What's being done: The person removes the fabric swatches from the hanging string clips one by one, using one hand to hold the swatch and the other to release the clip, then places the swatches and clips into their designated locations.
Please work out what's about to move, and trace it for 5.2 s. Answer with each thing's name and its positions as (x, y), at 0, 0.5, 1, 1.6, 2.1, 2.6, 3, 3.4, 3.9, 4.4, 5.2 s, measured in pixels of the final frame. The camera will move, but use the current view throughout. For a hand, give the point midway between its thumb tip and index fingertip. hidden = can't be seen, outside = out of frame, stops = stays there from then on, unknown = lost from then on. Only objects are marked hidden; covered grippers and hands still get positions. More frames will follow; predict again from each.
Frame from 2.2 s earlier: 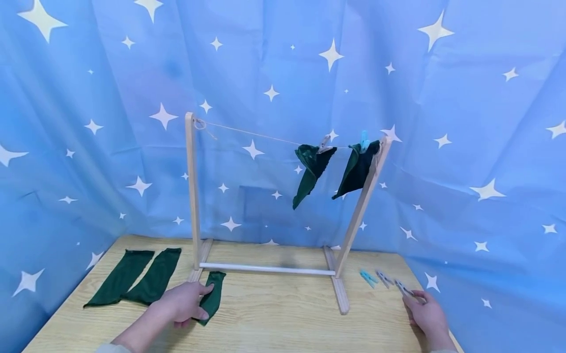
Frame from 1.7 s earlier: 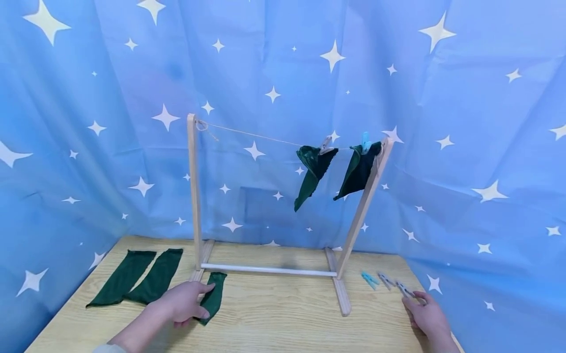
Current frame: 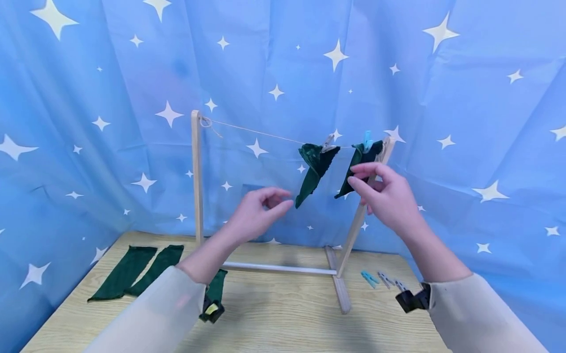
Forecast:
dark green fabric swatch: (315, 167) (315, 165) (313, 167) (310, 171) (310, 180) (293, 220) (277, 249) (268, 276) (260, 299) (267, 308) (251, 309)
gray clothespin: (328, 142) (329, 143) (329, 143) (327, 141) (337, 137) (349, 182) (364, 244) (377, 287) (389, 303) stops
left hand: (300, 201) (321, 167) (316, 160) (312, 157) (309, 167) (298, 187) (287, 215) (280, 242) (273, 263) (271, 275) (252, 278)
right hand: (357, 175) (337, 141) (335, 140) (333, 139) (348, 136) (360, 182) (376, 240) (389, 285) (402, 307) stops

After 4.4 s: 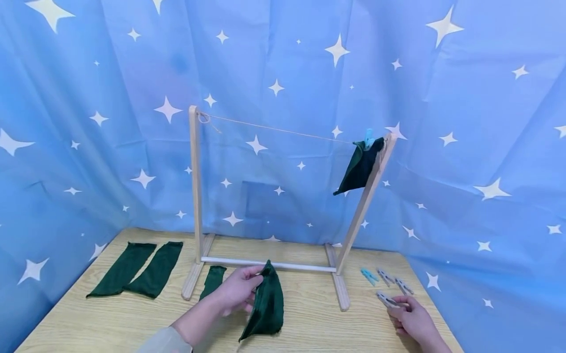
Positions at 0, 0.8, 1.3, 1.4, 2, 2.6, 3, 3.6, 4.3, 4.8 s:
dark green fabric swatch: (266, 305) (253, 305) (255, 302) (257, 302) (257, 304) (257, 304) (256, 308) (257, 304) (252, 307) (250, 312)
left hand: (271, 272) (251, 275) (257, 335) (255, 332) (257, 319) (257, 329) (256, 329) (255, 333) (260, 318) (252, 318)

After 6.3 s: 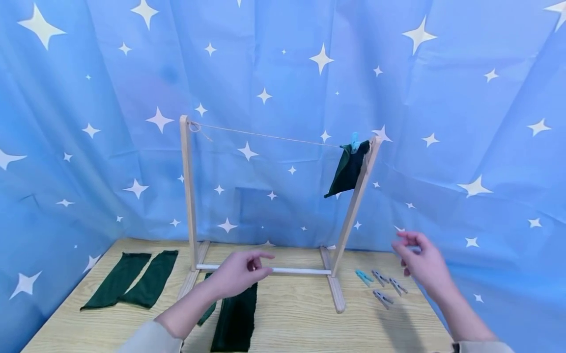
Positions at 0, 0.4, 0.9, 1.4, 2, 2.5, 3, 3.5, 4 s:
dark green fabric swatch: (348, 170) (348, 170) (348, 170) (351, 171) (343, 174) (330, 196) (304, 242) (284, 279) (279, 305)
turquoise clothespin: (356, 142) (356, 142) (356, 142) (357, 138) (361, 143) (378, 146) (390, 198) (393, 256) (410, 302)
left hand: (282, 266) (318, 230) (340, 177) (354, 160) (344, 160) (330, 169) (309, 211) (288, 247) (283, 272)
right hand: (401, 238) (395, 174) (364, 134) (358, 137) (368, 137) (391, 144) (402, 197) (403, 254) (421, 299)

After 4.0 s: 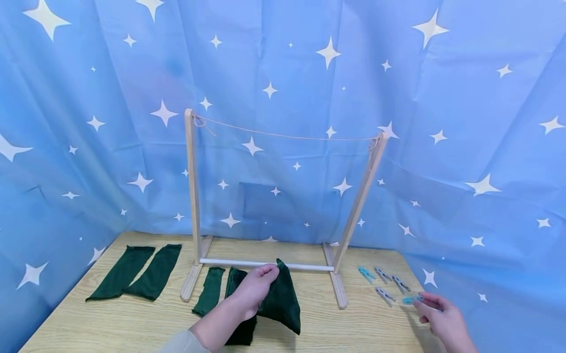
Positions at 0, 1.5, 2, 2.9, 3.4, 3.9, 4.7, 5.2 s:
dark green fabric swatch: (281, 301) (288, 312) (292, 308) stops
left hand: (286, 268) (293, 312) (300, 314) (304, 316) (305, 317) (304, 315) (297, 326) (297, 323)
right hand: (424, 298) (419, 314) stops

